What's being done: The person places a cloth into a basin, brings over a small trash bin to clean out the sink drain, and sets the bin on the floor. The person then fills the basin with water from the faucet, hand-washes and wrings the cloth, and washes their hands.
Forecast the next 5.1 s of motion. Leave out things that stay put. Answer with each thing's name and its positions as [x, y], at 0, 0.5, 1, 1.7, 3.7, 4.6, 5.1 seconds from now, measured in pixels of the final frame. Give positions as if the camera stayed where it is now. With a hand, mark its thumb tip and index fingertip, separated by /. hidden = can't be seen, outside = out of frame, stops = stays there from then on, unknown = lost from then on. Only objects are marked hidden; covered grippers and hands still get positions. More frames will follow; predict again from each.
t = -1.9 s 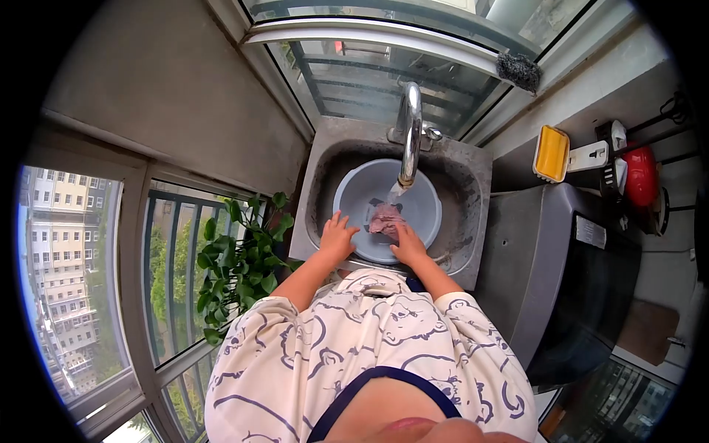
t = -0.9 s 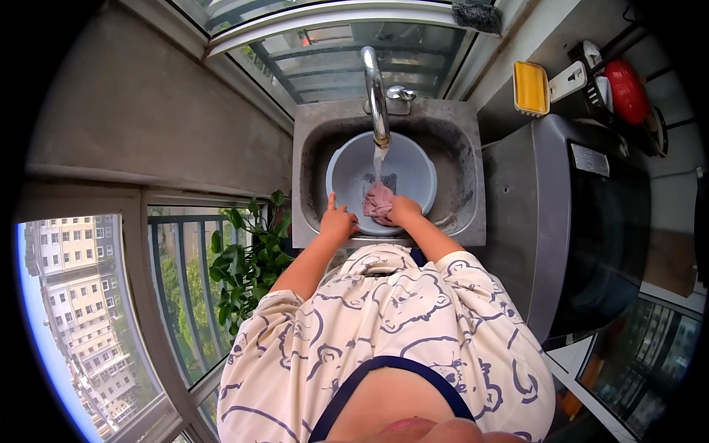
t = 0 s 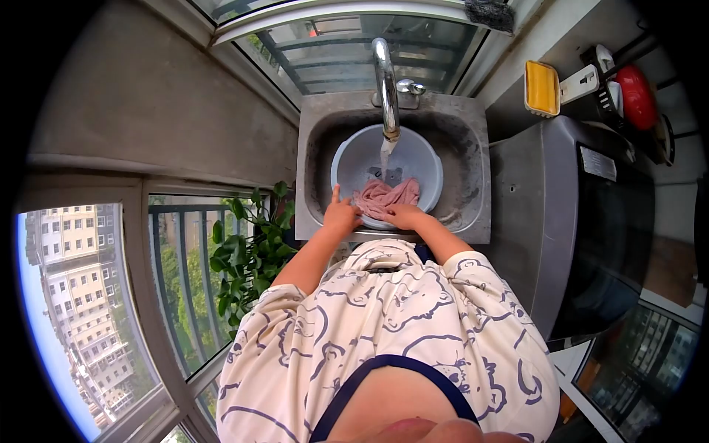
right hand: [382, 223]/[390, 213] [407, 220]/[415, 194] stops

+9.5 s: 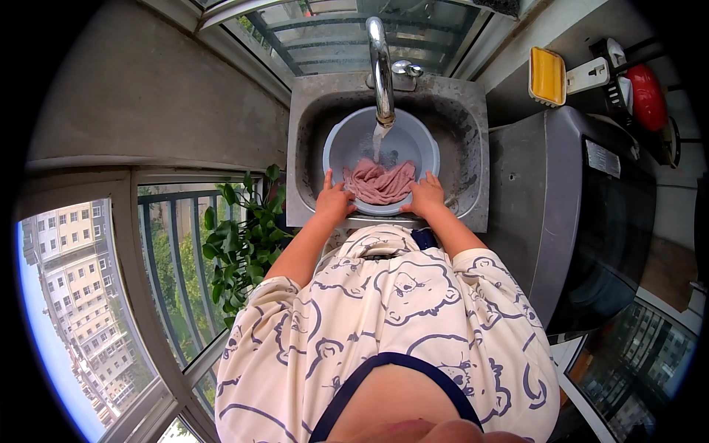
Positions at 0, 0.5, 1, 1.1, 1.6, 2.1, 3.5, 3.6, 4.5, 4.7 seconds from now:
left hand: [352, 207]/[352, 196] [352, 207]/[352, 197] [352, 206]/[352, 196] [352, 206]/[352, 197] [353, 207]/[352, 197] [353, 206]/[352, 196] [351, 207]/[352, 197] [352, 207]/[352, 197] [361, 192]/[358, 175] [359, 168]/[360, 173]

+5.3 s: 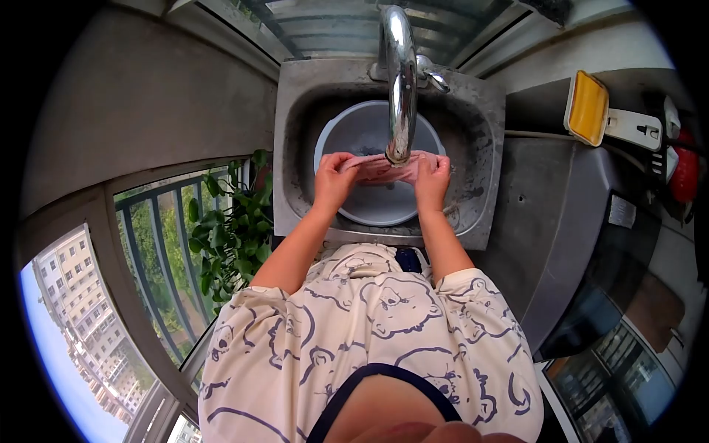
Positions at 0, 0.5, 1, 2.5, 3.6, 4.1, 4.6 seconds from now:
pink cloth: [382, 169] [370, 157] [368, 158] [375, 172] [372, 173] [370, 171] [364, 163]
left hand: [355, 165]/[351, 158] [371, 170]/[372, 146] [361, 138]/[366, 147] [368, 149]/[378, 149] [374, 156]/[376, 156] [351, 146]/[357, 150] [371, 147]/[379, 149]
right hand: [421, 155]/[425, 155] [372, 165]/[378, 143] [364, 151]/[376, 137] [374, 147]/[380, 142] [377, 153]/[383, 149] [384, 163]/[392, 143] [364, 154]/[371, 149]

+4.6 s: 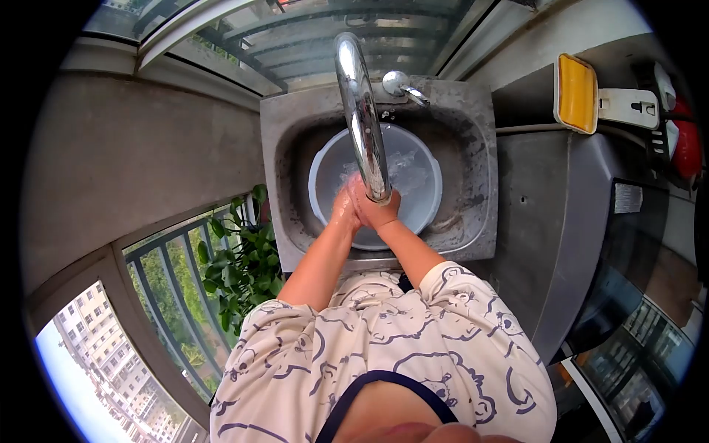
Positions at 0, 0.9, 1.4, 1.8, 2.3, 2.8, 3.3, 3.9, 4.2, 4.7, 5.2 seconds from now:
pink cloth: [356, 193] [349, 185] [360, 185] [366, 206] [372, 213] [380, 189] [379, 184] [380, 202] [380, 209] [372, 194] [368, 187]
left hand: [362, 173]/[370, 172] [348, 171]/[362, 172] [346, 179]/[334, 171] [347, 171]/[374, 178] [363, 183]/[369, 178] [367, 198]/[366, 169] [370, 164]/[375, 150] [309, 202]/[308, 196] [297, 217]/[296, 209] [349, 216]/[349, 206] [370, 224]/[369, 220]
right hand: [355, 182]/[362, 175] [339, 198]/[349, 186] [385, 180]/[390, 170] [360, 183]/[366, 171] [379, 175]/[386, 171] [380, 194]/[383, 168] [391, 165]/[392, 152] [446, 190]/[441, 182] [464, 212]/[457, 200] [392, 201]/[390, 185] [380, 189]/[383, 177]

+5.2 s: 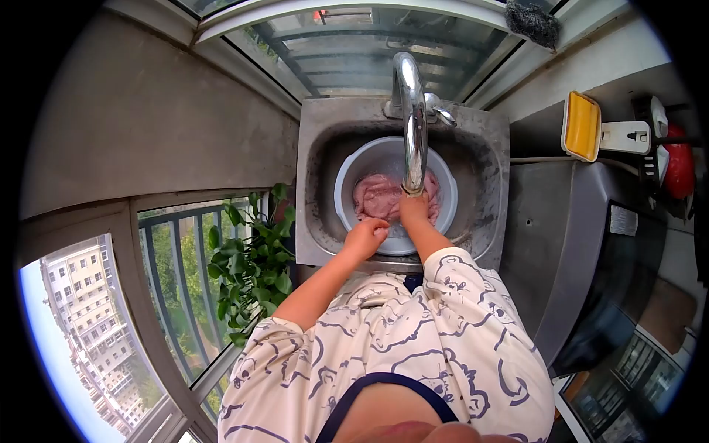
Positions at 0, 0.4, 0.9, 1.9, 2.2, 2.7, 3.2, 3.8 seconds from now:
pink cloth: [388, 196] [390, 206] [398, 210] [401, 205] [400, 222] [380, 241] [381, 204] [372, 206]
left hand: [388, 227]/[386, 224] [382, 188]/[403, 206] [395, 204]/[409, 204] [395, 219]/[389, 211] [390, 230]/[389, 211] [390, 216]/[400, 218] [411, 238]/[413, 231] [430, 231]/[433, 223]
right hand: [399, 199]/[402, 189] [404, 218]/[395, 207] [429, 197]/[409, 191] [391, 181]/[396, 172] [390, 203]/[396, 199] [382, 242]/[368, 241] [391, 188]/[378, 185] [372, 204]/[369, 207]

